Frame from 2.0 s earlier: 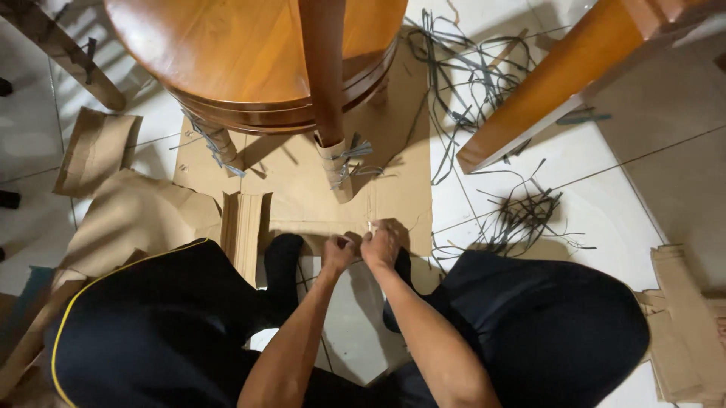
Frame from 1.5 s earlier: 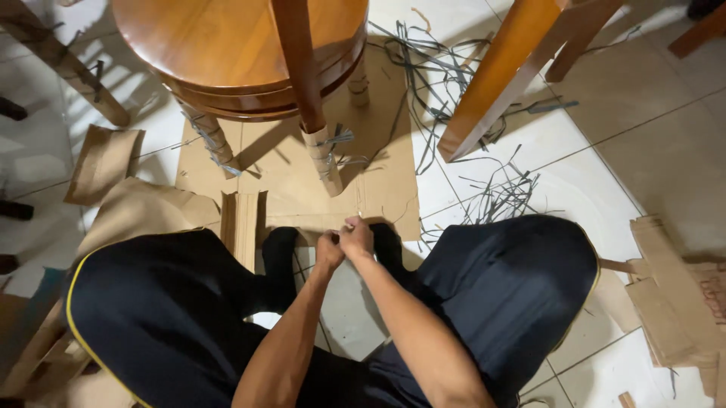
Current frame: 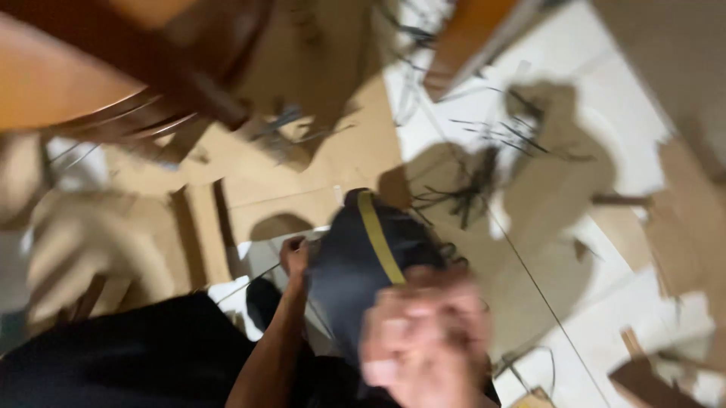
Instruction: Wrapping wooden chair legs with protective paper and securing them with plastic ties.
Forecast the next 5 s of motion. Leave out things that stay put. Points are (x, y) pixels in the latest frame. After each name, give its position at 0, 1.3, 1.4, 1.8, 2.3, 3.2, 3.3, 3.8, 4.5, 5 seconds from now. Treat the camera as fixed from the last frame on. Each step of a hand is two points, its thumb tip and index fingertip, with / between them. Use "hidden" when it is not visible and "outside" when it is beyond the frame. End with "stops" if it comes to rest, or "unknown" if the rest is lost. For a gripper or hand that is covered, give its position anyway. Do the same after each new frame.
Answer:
thin grey plastic tie: hidden (261, 219) (249, 207) (251, 212) (244, 193) (234, 168) (233, 166) (257, 157) (287, 164) (286, 165)
left hand: (304, 240)/(300, 238) (266, 221)/(266, 224) (257, 214)/(251, 207) (257, 214)/(259, 208) (259, 192)/(259, 189) (256, 170)/(223, 142) (266, 171)/(247, 142) (266, 170)/(266, 168) (285, 161)/(289, 167) (283, 165)/(279, 166)
right hand: (413, 325)/(419, 310) (520, 271)/(512, 249) (450, 256)/(449, 253) (289, 254)/(281, 264) (333, 183)/(330, 188) (263, 167)/(265, 153) (265, 173)/(269, 157) (298, 151)/(296, 149) (293, 174)/(293, 168) (295, 172)/(294, 171)

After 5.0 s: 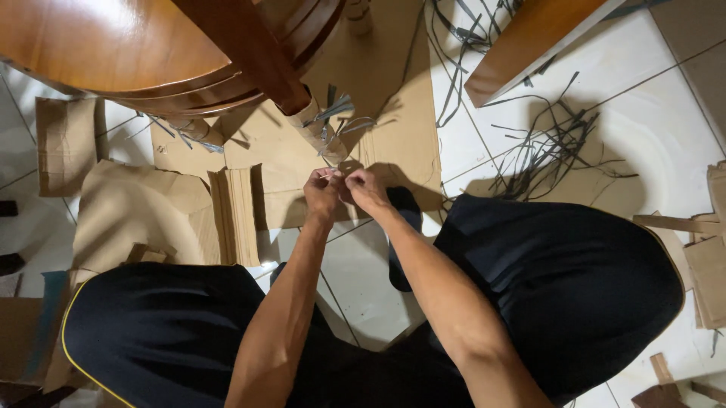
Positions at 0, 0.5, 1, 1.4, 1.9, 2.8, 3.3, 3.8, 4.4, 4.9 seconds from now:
thin grey plastic tie: (339, 171) (330, 168) (336, 169) (342, 170) (339, 159) (337, 154) (343, 162) (335, 148) stops
left hand: (337, 172)/(333, 173) (337, 181)/(336, 179) (328, 180)/(329, 179) (337, 178)/(342, 178) (332, 165)/(336, 160) (339, 159)/(338, 157) (343, 171)/(342, 174) (323, 172)/(324, 176) (336, 156)/(334, 164) (334, 157)/(332, 162)
right hand: (347, 180)/(345, 178) (331, 170)/(330, 165) (348, 164)/(343, 160) (351, 167)/(343, 162) (352, 157)/(348, 158) (347, 160)/(343, 157) (354, 163)/(349, 153) (353, 139)/(353, 137) (353, 137)/(351, 144) (353, 139)/(358, 132)

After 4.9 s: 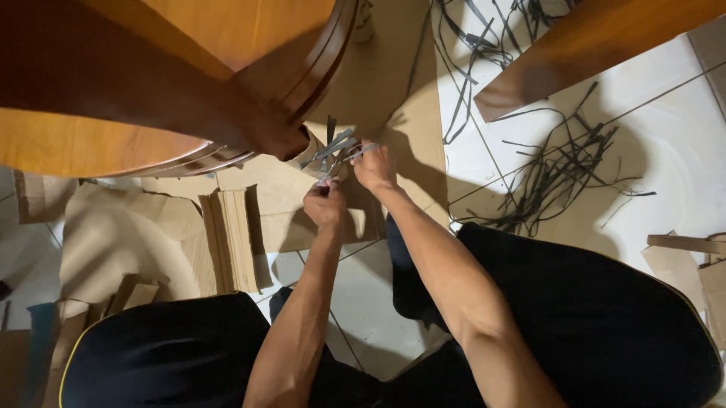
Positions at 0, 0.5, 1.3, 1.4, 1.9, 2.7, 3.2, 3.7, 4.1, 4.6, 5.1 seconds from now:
right hand: (355, 159)/(360, 150) (354, 171)/(356, 175) (341, 187)/(345, 186) (342, 185)/(346, 185) (338, 176)/(338, 172) (339, 187)/(338, 181) (359, 160)/(361, 156) (348, 137)/(344, 139) (352, 140)/(351, 139) (357, 152)/(357, 152) (353, 162)/(351, 164)

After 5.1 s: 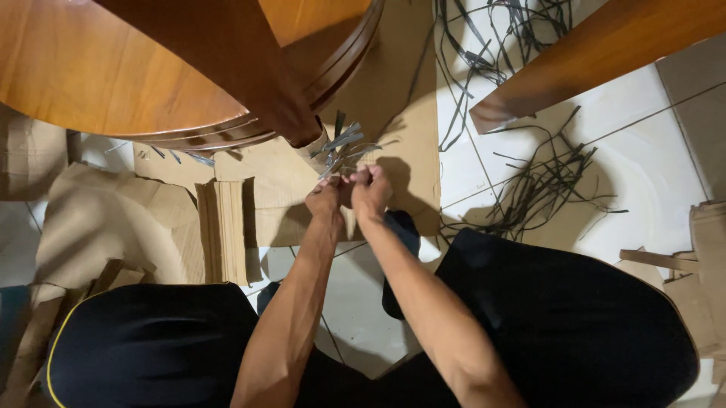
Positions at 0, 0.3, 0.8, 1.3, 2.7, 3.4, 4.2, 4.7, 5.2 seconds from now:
thin grey plastic tie: (345, 173) (343, 174) (341, 172) (341, 173) (339, 174) (339, 174) (337, 172) (342, 170) (336, 200)
left hand: (335, 177)/(329, 184) (336, 174)/(337, 175) (339, 174)/(338, 175) (339, 174)/(338, 176) (337, 179)/(340, 175) (340, 178)/(337, 176) (338, 171)/(327, 177) (333, 172)/(332, 177) (329, 193)/(326, 197)
right hand: (360, 169)/(358, 171) (351, 180)/(352, 182) (345, 176)/(347, 166) (346, 167)/(349, 164) (345, 178)/(341, 174) (347, 172)/(342, 170) (345, 174)/(339, 170) (351, 168)/(349, 160) (364, 180)/(369, 183)

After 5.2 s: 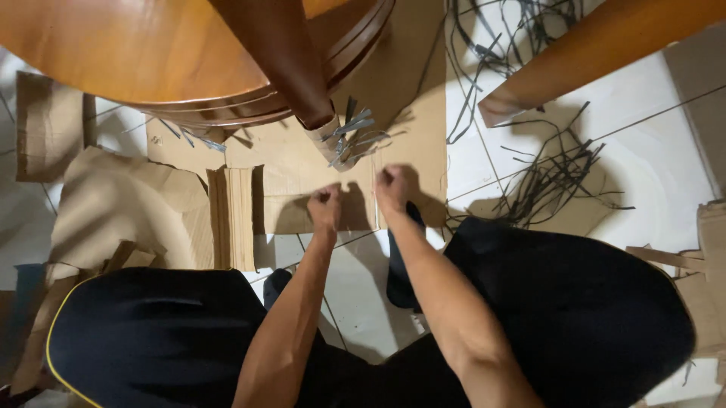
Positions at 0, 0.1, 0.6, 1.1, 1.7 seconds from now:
thin grey plastic tie: (345, 194) (344, 200) (338, 228) (331, 236) (331, 239)
left hand: (339, 186)/(335, 191) (338, 203)/(335, 203) (345, 230)/(341, 229) (338, 240)/(335, 237) (339, 242)/(335, 239)
right hand: (374, 174)/(378, 178) (373, 193)/(372, 191) (342, 220)/(340, 219) (335, 230)/(334, 228) (334, 234)/(332, 234)

